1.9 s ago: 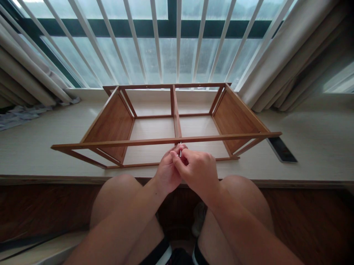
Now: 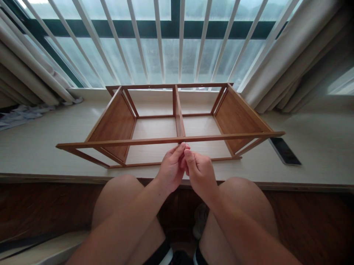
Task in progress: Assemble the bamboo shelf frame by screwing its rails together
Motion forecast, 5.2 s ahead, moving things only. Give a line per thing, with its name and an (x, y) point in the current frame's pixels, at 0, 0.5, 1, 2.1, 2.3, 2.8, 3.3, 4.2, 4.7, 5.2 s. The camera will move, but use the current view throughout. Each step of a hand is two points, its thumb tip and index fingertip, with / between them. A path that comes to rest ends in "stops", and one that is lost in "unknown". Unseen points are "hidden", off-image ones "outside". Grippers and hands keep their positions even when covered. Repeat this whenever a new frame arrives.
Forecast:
right hand: (186, 152)/(185, 169) (193, 150)/(184, 171) (188, 151)/(183, 172) (186, 152)/(188, 168) (189, 152)/(189, 170) (192, 149)/(189, 169) (191, 150)/(185, 170) (187, 151)/(189, 167) stops

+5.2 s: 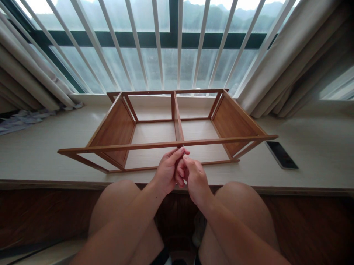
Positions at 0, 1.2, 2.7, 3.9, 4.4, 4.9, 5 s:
small metal hex key: (184, 152) (184, 152) (177, 170) (138, 238) (136, 244) (137, 241) (136, 238)
left hand: (183, 148)/(189, 154) (185, 149)/(187, 154) (178, 163)/(180, 172) (27, 261)/(48, 243) outside outside outside
right hand: (185, 156)/(183, 176) (184, 156)/(185, 174) (175, 179)/(170, 199) (133, 258)/(141, 252) (132, 260)/(138, 256) (134, 254)/(139, 252) (134, 250)/(139, 249)

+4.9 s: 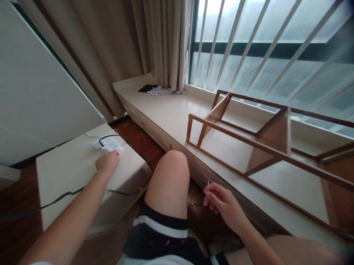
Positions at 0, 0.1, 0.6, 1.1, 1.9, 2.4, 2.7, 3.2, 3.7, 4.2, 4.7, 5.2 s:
small metal hex key: (208, 188) (208, 185) (219, 179) hidden hidden hidden hidden hidden hidden hidden hidden hidden
small dark screw: hidden hidden hidden (295, 191) (281, 184) (270, 179) (269, 177) hidden hidden hidden hidden hidden
left hand: (118, 154)/(117, 156) (119, 155)/(116, 156) (158, 140)/(157, 140) (263, 184)/(255, 183) (252, 177)/(248, 176) (241, 171)/(244, 171) (241, 170)/(243, 172) (241, 171)/(244, 172) (249, 174)/(257, 160) (256, 172)/(254, 165) stops
right hand: (206, 191)/(205, 195) (206, 190)/(205, 193) (215, 184)/(216, 182) (250, 185)/(252, 184) (254, 184)/(251, 186) (249, 179)/(248, 181) (250, 178)/(249, 180) (249, 178)/(255, 175) (250, 177)/(249, 174) (249, 177)/(251, 177) (248, 176)/(248, 180) (248, 181)/(248, 183)

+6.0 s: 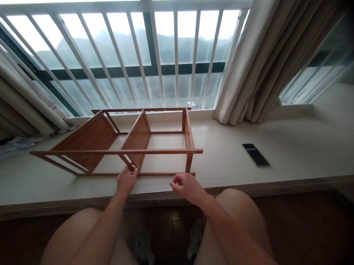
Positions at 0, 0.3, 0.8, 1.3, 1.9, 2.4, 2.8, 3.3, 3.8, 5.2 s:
small dark screw: hidden (179, 173) (190, 157) (187, 154) hidden hidden hidden hidden hidden hidden
left hand: (136, 168)/(135, 165) (129, 175)/(117, 170) (171, 161)/(173, 157) (183, 153)/(188, 151) (184, 154)/(192, 147) stops
right hand: (171, 184)/(174, 188) (180, 175)/(182, 180) (191, 158)/(191, 163) (189, 156)/(188, 161) (190, 155)/(188, 158) (189, 156)/(188, 158) (190, 154)/(186, 158) (189, 156)/(185, 156) (189, 155)/(186, 159) (190, 156)/(188, 158)

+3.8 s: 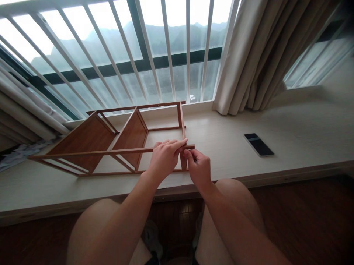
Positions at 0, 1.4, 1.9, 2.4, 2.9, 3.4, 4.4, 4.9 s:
left hand: (181, 148)/(188, 141) (182, 149)/(190, 142) (171, 155)/(175, 149) (183, 179)/(188, 178) (185, 156)/(188, 158) (190, 157)/(193, 159) (191, 161)/(198, 161) (190, 157)/(192, 160)
right hand: (186, 151)/(184, 155) (186, 151)/(185, 154) (186, 154)/(186, 155) (181, 179)/(179, 181) (185, 169)/(189, 174) (188, 169)/(195, 177) (194, 168)/(193, 167) (188, 169)/(192, 168)

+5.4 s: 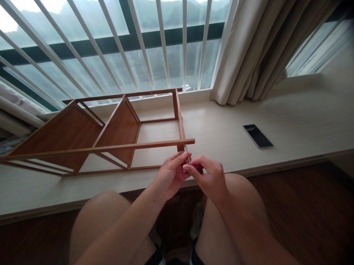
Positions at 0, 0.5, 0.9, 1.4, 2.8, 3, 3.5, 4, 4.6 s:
right hand: (185, 168)/(190, 170) (183, 166)/(187, 170) (183, 167)/(187, 170) (186, 162)/(184, 170) (185, 162)/(188, 169) (184, 162)/(188, 169) (186, 161)/(188, 172) (188, 158)/(190, 170) (193, 157)/(183, 167)

